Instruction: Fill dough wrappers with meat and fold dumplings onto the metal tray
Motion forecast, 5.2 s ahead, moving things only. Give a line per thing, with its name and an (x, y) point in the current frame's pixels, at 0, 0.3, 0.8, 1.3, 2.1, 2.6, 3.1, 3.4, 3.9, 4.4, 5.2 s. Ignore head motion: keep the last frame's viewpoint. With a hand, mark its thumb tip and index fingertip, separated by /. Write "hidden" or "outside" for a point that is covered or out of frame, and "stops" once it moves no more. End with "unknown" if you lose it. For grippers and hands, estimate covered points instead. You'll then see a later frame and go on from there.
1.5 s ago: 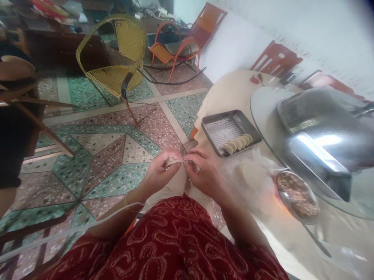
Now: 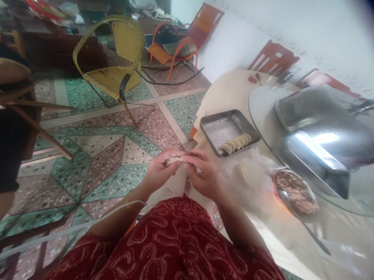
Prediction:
pale crescent dumpling: (182, 160) (183, 159) (188, 160) (188, 158) (214, 184) (219, 189) (219, 189) (219, 189) (219, 189) (221, 190) (217, 185)
left hand: (180, 162)/(182, 156) (184, 160)/(184, 159) (186, 159)/(184, 160) (186, 162)/(185, 152) (214, 185)/(217, 186) (222, 195)/(225, 192) (222, 198)/(229, 198) (226, 202)/(224, 202) (223, 193)/(220, 190) (222, 193)/(223, 194) (218, 187)/(222, 184)
right hand: (188, 164)/(179, 159) (188, 165)/(184, 158) (191, 162)/(187, 161) (189, 164)/(185, 158) (214, 160)/(208, 153) (219, 160)/(211, 154) (217, 162)/(212, 159) (220, 162)/(214, 160) (219, 163)/(214, 155) (219, 162)/(216, 158) (221, 162)/(214, 155)

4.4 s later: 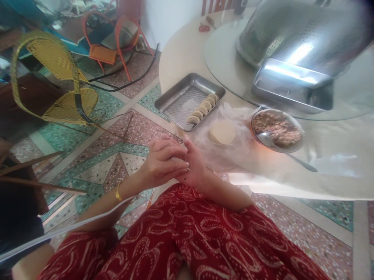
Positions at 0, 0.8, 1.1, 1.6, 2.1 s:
pale crescent dumpling: (186, 166) (180, 164) (180, 165) (180, 162) (180, 160)
left hand: (186, 170)/(187, 170) (179, 166)/(180, 162) (179, 169)/(179, 162) (181, 169)/(180, 156) (174, 163)/(175, 156)
right hand: (182, 139)/(167, 139) (182, 139)/(165, 137) (181, 141)/(163, 137) (184, 138)/(166, 136) (188, 137)/(170, 132)

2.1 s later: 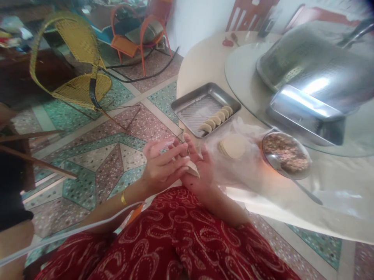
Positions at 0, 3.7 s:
pale crescent dumpling: (191, 166) (183, 165)
left hand: (185, 168)/(188, 161) (83, 163)/(91, 153)
right hand: (201, 145)/(186, 136) (187, 143)/(175, 134)

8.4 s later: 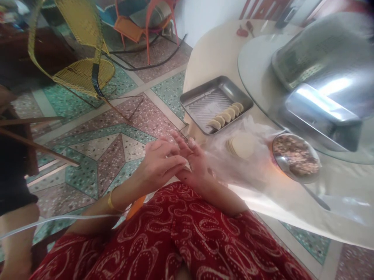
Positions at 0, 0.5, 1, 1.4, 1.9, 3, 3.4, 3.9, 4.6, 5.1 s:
pale crescent dumpling: (185, 165) (188, 167) hidden hidden hidden (188, 165) (189, 166) (187, 163) (187, 160) (190, 158)
left hand: (184, 163)/(184, 165) (188, 165)/(189, 169) (188, 165)/(191, 168) (190, 166)/(190, 171) (190, 168)/(191, 172) (190, 166)/(191, 168) (192, 168)/(194, 165) (181, 161)/(183, 161) (179, 161)/(177, 156) (181, 159)/(179, 156)
right hand: (189, 140)/(171, 136) (186, 141)/(173, 135) (186, 140)/(174, 136) (188, 138)/(175, 136) (188, 138)/(176, 135) (188, 143)/(175, 135) (190, 141)/(175, 135) (193, 138)/(178, 133) (199, 136)/(183, 130) (204, 136)/(188, 129)

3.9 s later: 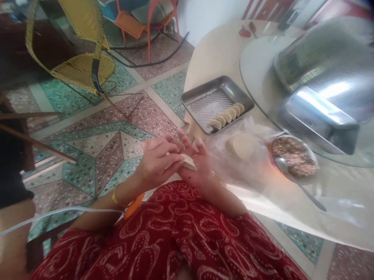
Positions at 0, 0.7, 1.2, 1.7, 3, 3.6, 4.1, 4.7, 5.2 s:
pale crescent dumpling: (188, 162) (187, 159) (191, 157) (217, 154) (211, 126) (207, 127) stops
left hand: (181, 160)/(183, 160) (180, 160)/(178, 155) (182, 158)/(180, 155) (211, 152)/(219, 153) (214, 123)/(210, 124) (211, 121)/(210, 121) (216, 118)/(215, 117) (218, 113)/(217, 114) (219, 113)/(218, 114)
right hand: (194, 137)/(180, 132) (200, 136)/(185, 129) (205, 135)/(190, 128) unknown

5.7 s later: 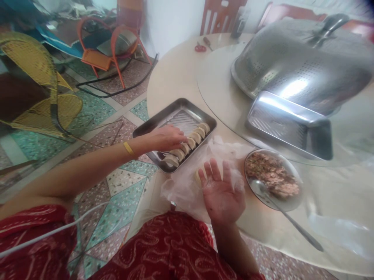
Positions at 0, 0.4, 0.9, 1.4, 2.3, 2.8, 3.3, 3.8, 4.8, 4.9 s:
left hand: (181, 146)/(184, 144) (181, 147)/(182, 145) (177, 152)/(177, 149) (168, 159)/(169, 156) (169, 159)/(166, 155) (170, 150)/(167, 150) (171, 149)/(168, 148) (188, 188)/(187, 185) (207, 181)/(206, 180) (207, 180)/(205, 181)
right hand: (242, 178)/(226, 163) (243, 179)/(228, 164) (242, 179)/(227, 164) (241, 179)/(226, 165) (241, 179)/(226, 166) (243, 181)/(228, 167) (250, 188)/(234, 174) (264, 248)/(249, 245) (214, 210)/(209, 208) (214, 211)/(210, 207)

